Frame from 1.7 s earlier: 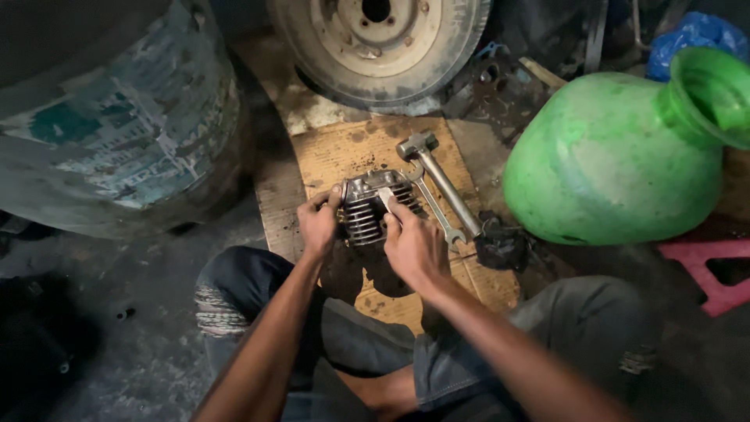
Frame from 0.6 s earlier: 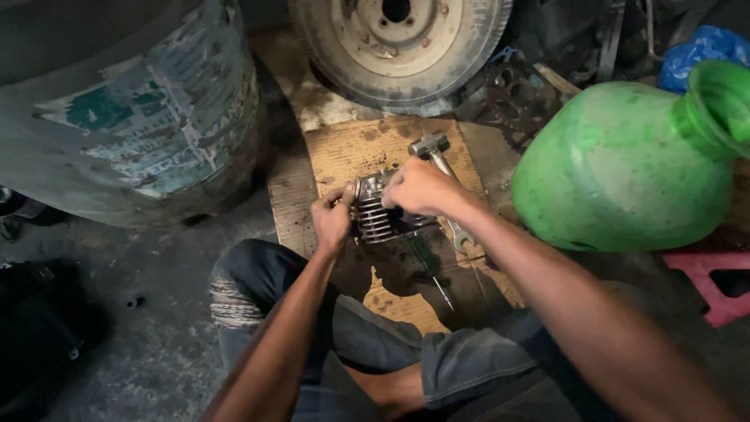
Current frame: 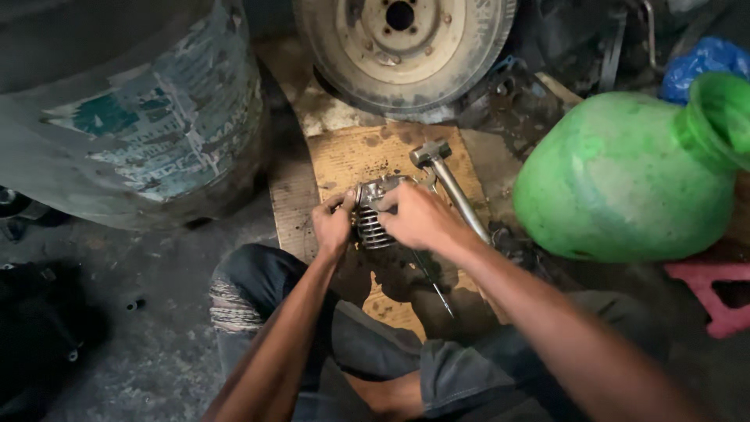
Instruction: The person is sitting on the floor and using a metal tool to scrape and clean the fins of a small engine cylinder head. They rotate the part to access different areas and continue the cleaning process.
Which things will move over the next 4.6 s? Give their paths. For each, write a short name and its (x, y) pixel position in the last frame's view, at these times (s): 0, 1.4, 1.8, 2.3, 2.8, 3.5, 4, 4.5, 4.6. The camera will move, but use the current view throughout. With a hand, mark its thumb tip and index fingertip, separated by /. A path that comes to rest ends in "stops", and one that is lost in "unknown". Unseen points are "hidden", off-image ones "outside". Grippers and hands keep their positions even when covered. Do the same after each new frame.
finned metal engine cylinder head: (380, 212) (398, 216) (402, 219) (398, 202) (405, 200) (407, 203) stops
flat metal scraper blade: (377, 206) (447, 206) (440, 195) (422, 167) (437, 176) (423, 220) (418, 217) stops
left hand: (349, 193)/(350, 195) (365, 183)/(359, 184) (357, 188)/(353, 184) (373, 180)/(373, 167) (396, 242)/(384, 164) (396, 244)/(393, 164) (394, 246)/(391, 164) (405, 246)/(404, 170) (403, 247)/(406, 171)
right hand: (383, 225)/(382, 212) (442, 204)/(439, 218) (434, 201)/(431, 209) (411, 184)/(418, 187) (434, 195)/(425, 176) (434, 224)/(426, 216) (425, 221)/(423, 218) (428, 225)/(429, 227) (425, 227)/(430, 225)

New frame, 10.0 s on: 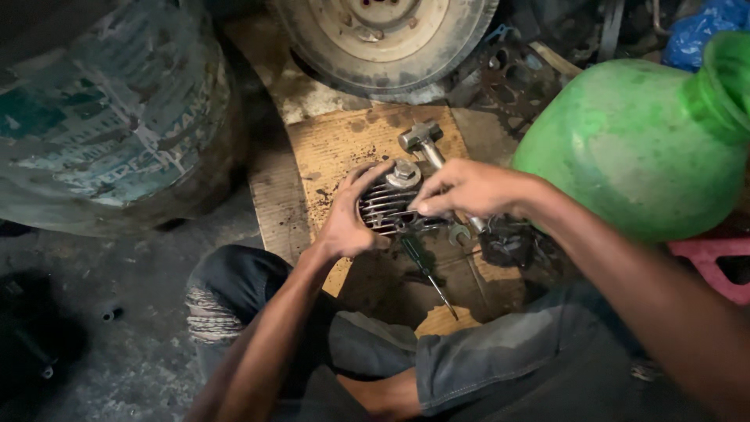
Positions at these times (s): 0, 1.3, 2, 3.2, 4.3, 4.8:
flat metal scraper blade: (405, 213) (398, 219) (387, 222) (383, 219) (395, 215) (398, 205)
left hand: (385, 245)/(390, 164) (388, 239)/(385, 161) (386, 246)/(386, 162) (390, 235)/(381, 155) (392, 241)/(386, 163) (385, 230)/(371, 151)
right hand: (416, 208)/(411, 208) (398, 235)/(393, 228) (400, 234)/(397, 228) (400, 223)/(395, 209) (407, 224)/(404, 221) (408, 211)/(403, 205)

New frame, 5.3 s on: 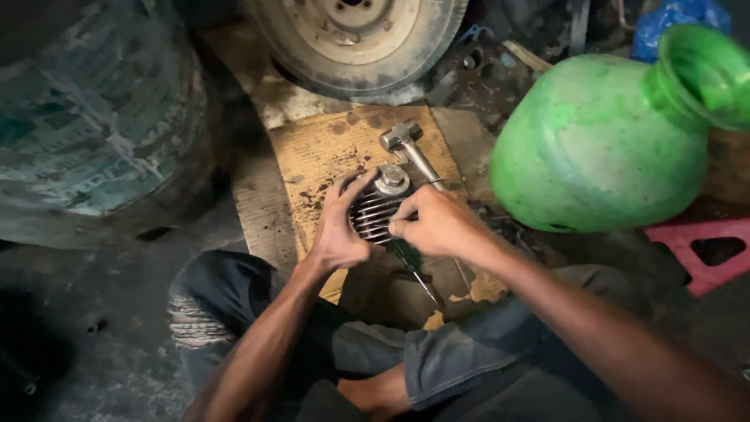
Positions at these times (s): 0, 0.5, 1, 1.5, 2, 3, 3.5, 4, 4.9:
flat metal scraper blade: (386, 226) (404, 214) (396, 207) (397, 210) (389, 215) (386, 207) (383, 216) (389, 205) (375, 214)
left hand: (382, 244)/(374, 170) (378, 247)/(366, 167) (370, 243)/(357, 157) (375, 244)/(364, 164) (385, 240)/(367, 167) (380, 239)/(347, 163) (385, 242)/(358, 166) (376, 235)/(349, 160) (376, 238)/(350, 165)
right hand: (400, 230)/(406, 222) (419, 230)/(418, 222) (413, 218)/(405, 213) (410, 217)/(409, 215) (396, 212)/(403, 208) (404, 218)/(405, 210) (398, 220)/(402, 216) (398, 210)/(398, 206) (387, 218)/(391, 212)

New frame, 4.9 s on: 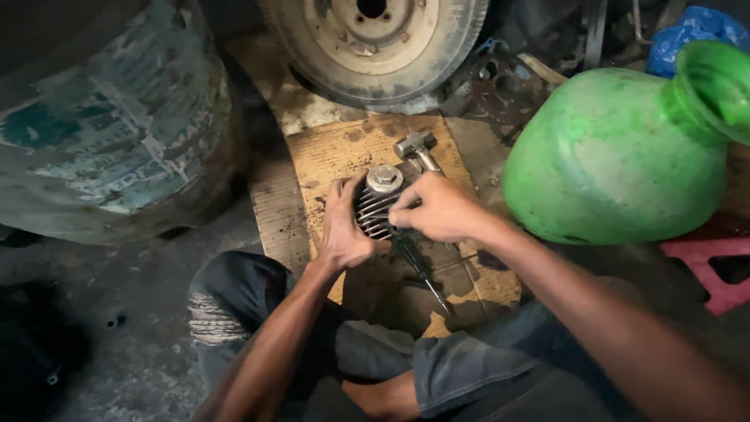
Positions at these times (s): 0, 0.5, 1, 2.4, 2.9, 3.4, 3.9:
finned metal engine cylinder head: (381, 204) (381, 207) (384, 211) (401, 235) (399, 232) (389, 224) (388, 229)
flat metal scraper blade: (386, 218) (386, 218) (386, 226) (408, 250) (407, 248) (391, 245) hidden
left hand: (386, 242)/(362, 169) (388, 245)/(361, 175) (385, 246)/(368, 176) (382, 273)/(397, 196) (383, 271)/(385, 192) (389, 260)/(375, 187) (387, 262)/(375, 189)
right hand: (397, 222)/(401, 217) (393, 222)/(392, 218) (390, 225)/(387, 216) (427, 248)/(426, 241) (416, 255)/(414, 248) (395, 238)/(399, 232) (404, 244)/(408, 231)

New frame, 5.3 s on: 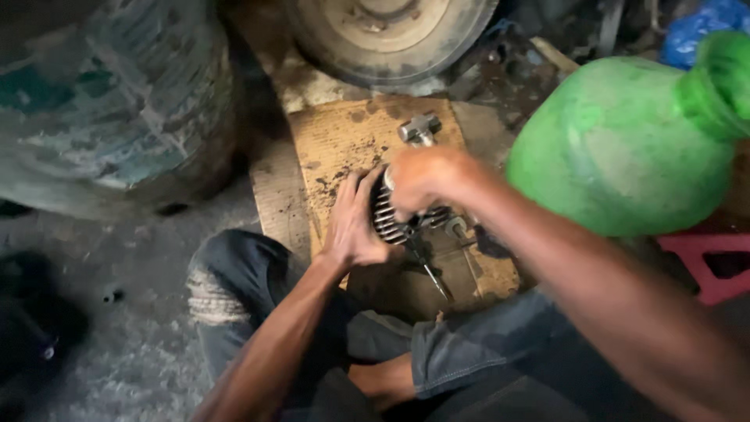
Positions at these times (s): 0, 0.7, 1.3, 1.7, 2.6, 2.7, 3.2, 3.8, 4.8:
finned metal engine cylinder head: (396, 211) (395, 204) (393, 203) (387, 201) (395, 197) (396, 199) (396, 197) stops
flat metal scraper blade: hidden hidden hidden hidden hidden (421, 193) (414, 206) (407, 205) (421, 201)
left hand: (394, 246)/(376, 168) (393, 245)/(370, 166) (390, 242)/(368, 167) (392, 241)/(366, 164) (393, 243)/(368, 165) (392, 242)/(368, 164) (392, 242)/(365, 165) (393, 240)/(368, 163) (408, 234)/(371, 162)
right hand: (412, 217)/(422, 210) (411, 212)/(417, 207) (405, 215)/(409, 212) (407, 217)/(419, 211) (418, 211)/(423, 205) (429, 203)/(430, 195) (429, 213)/(425, 210) (424, 216)/(426, 211) (423, 208)/(426, 199)

